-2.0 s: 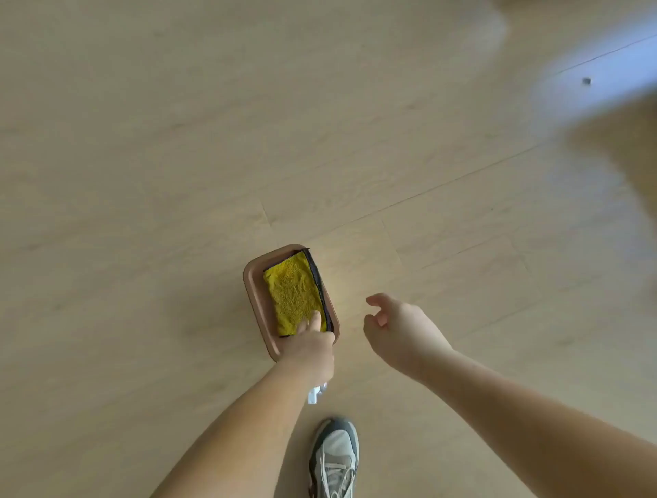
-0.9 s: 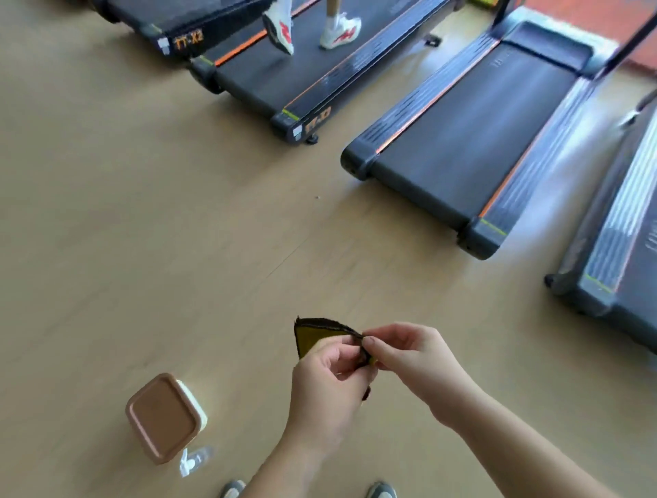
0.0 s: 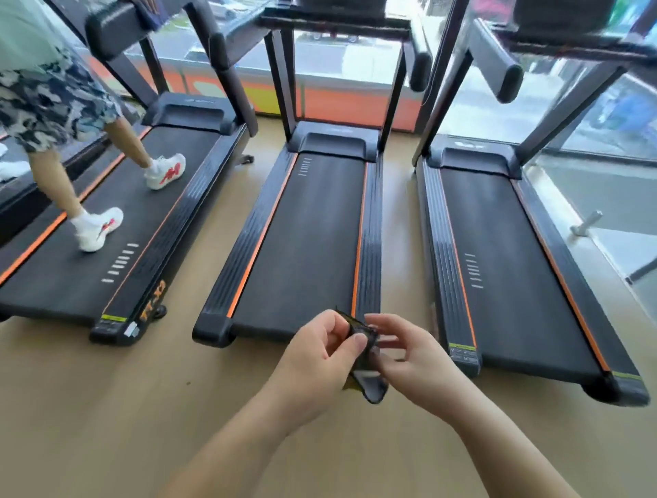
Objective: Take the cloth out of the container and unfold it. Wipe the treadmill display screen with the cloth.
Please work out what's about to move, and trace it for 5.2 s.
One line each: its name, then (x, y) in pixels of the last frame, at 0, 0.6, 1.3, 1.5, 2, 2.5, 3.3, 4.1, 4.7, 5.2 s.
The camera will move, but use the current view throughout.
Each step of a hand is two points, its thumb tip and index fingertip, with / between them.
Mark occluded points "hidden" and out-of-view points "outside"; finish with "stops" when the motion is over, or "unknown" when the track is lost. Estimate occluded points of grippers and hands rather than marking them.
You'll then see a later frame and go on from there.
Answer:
yellow and gray cloth: (361, 344) (347, 137) outside outside outside outside outside outside outside outside
left hand: (361, 335)/(352, 348) (345, 142)/(346, 138) outside/(324, 9) outside outside outside outside outside outside outside
right hand: (370, 354)/(361, 326) (349, 130)/(349, 125) outside outside outside outside outside outside outside outside

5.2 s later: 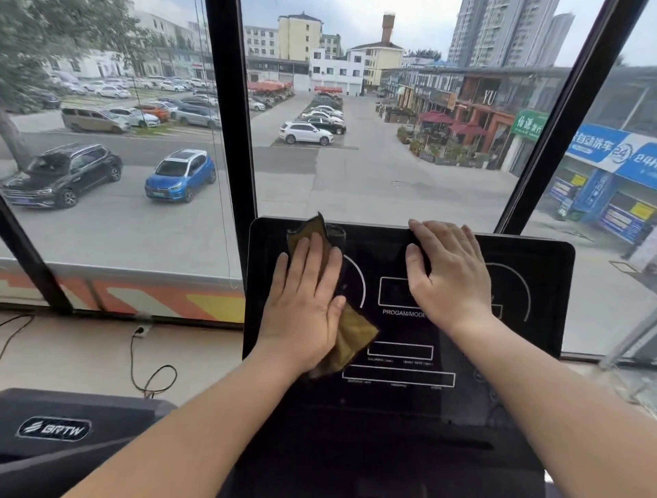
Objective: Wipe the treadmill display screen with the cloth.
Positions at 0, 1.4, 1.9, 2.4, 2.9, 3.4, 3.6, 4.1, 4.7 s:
yellow and gray cloth: (328, 303) (327, 306) (429, 335) (455, 342) (476, 316) (495, 334) (490, 349) (501, 360) (531, 304)
left hand: (337, 295)/(330, 248) (376, 327)/(365, 277) (461, 359)/(461, 309) (477, 345)/(478, 296) (500, 303)/(489, 251) (520, 321)/(518, 269) (512, 325)/(526, 279) (512, 339)/(519, 295) (561, 315)/(543, 251)
right hand: (414, 247)/(413, 223) (493, 254)/(504, 225) (507, 258)/(501, 227) (518, 258)/(504, 227) (543, 258)/(531, 233) (553, 256)/(533, 233) (552, 257)/(531, 234) (548, 262)/(531, 234) (572, 262)/(556, 237)

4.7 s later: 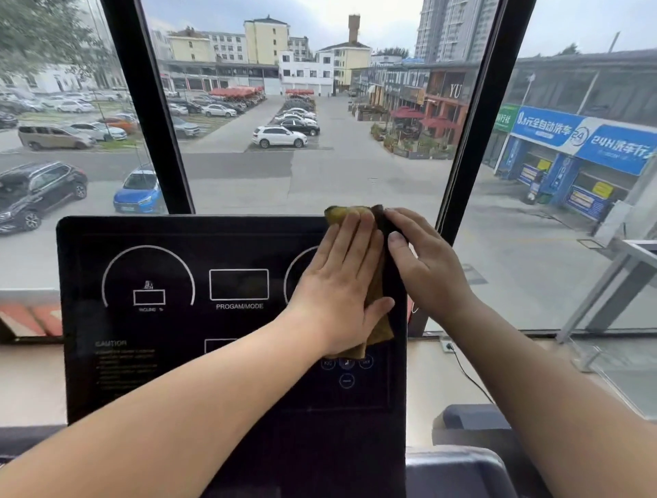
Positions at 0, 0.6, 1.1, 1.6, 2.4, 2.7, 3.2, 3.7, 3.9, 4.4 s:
yellow and gray cloth: (361, 282) (377, 330) (388, 373) (381, 249) (344, 270) (273, 361) (182, 376) (144, 301) (122, 403) (106, 403)
left hand: (389, 291)/(371, 227) (394, 332)/(398, 280) (392, 361)/(410, 317) (291, 309)/(313, 297) (229, 390)/(244, 378) (195, 408)/(210, 394) (94, 400)/(112, 394) (34, 389)/(50, 387) (15, 412)/(32, 408) (36, 470)/(60, 405)
right hand: (394, 235)/(383, 212) (424, 258)/(413, 235) (433, 347)/(427, 306) (369, 281)/(374, 237) (309, 296)/(320, 250) (247, 406)/(250, 356) (135, 402)/(146, 351) (114, 330)/(120, 281) (64, 457)/(74, 397) (85, 446)/(66, 393)

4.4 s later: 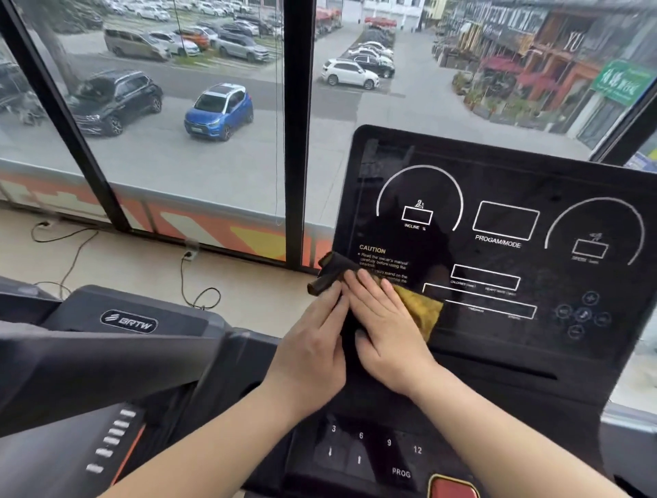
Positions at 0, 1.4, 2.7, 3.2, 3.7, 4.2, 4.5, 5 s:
yellow and gray cloth: (378, 298) (339, 361) (382, 372) (469, 397) (518, 410) (399, 363) (396, 355) (455, 367)
left hand: (336, 335)/(346, 291) (347, 405)/(354, 362) (388, 384)/(399, 367) (457, 395)/(467, 373) (530, 431)/(546, 410) (384, 371)/(388, 343) (404, 365)/(413, 336) (468, 370)/(461, 350)
right hand: (362, 327)/(342, 282) (424, 383)/(407, 364) (529, 430)/(513, 406) (585, 444)/(566, 420) (605, 438)/(585, 415) (515, 404)/(497, 385) (535, 404)/(517, 385) (598, 428)/(603, 385)

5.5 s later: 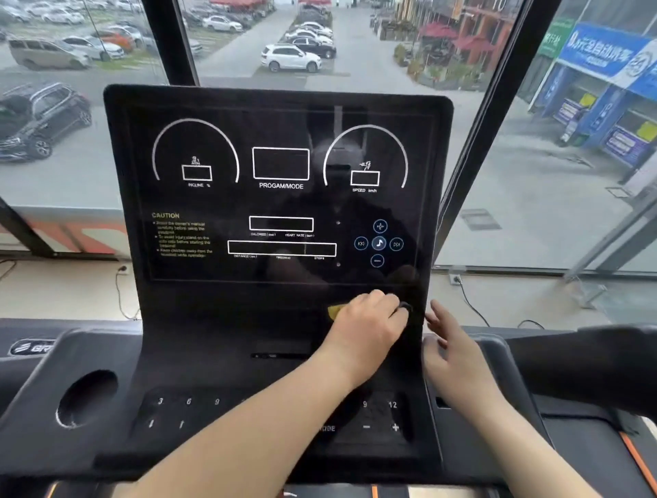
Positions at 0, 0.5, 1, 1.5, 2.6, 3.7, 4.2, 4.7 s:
yellow and gray cloth: (364, 312) (386, 309) (396, 389) (375, 413) (373, 431) (337, 350) (379, 342) (314, 335)
left hand: (379, 314)/(391, 313) (404, 343)/(426, 318) (428, 430)/(433, 389) (397, 440)/(399, 391) (387, 455)/(392, 405) (380, 378)/(360, 334) (371, 367)/(385, 360) (294, 354)/(316, 332)
right hand: (430, 340)/(423, 297) (449, 332)/(441, 304) (455, 377)/(447, 357) (433, 420)/(424, 388) (427, 417)/(421, 389) (413, 383)/(407, 378) (421, 355)/(411, 345) (368, 359)/(359, 343)

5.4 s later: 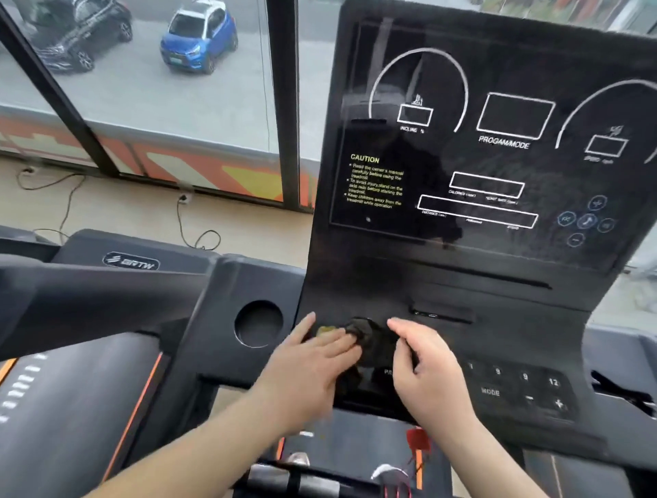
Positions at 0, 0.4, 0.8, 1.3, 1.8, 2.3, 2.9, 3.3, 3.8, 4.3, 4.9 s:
yellow and gray cloth: (351, 344) (335, 348) (338, 344) (310, 352) (347, 342) (338, 315) (350, 353) (418, 370) (471, 372) (542, 350) (565, 388)
left hand: (332, 373)/(355, 351) (274, 326)/(300, 320) (268, 341)/(285, 327) (274, 347)/(276, 315) (268, 348)/(277, 320) (267, 337)/(277, 308) (337, 373)/(355, 330) (437, 392)/(421, 344) (504, 394)/(487, 352) (582, 377)/(575, 340) (638, 454)/(623, 403)
right hand: (404, 342)/(390, 323) (317, 363)/(328, 318) (311, 356)/(324, 313) (295, 360)/(301, 315) (334, 355)/(340, 313) (326, 321)/(330, 282) (349, 369)/(340, 319) (493, 381)/(483, 361) (575, 379)/(569, 354) (633, 395)/(617, 366) (635, 378)/(611, 355)

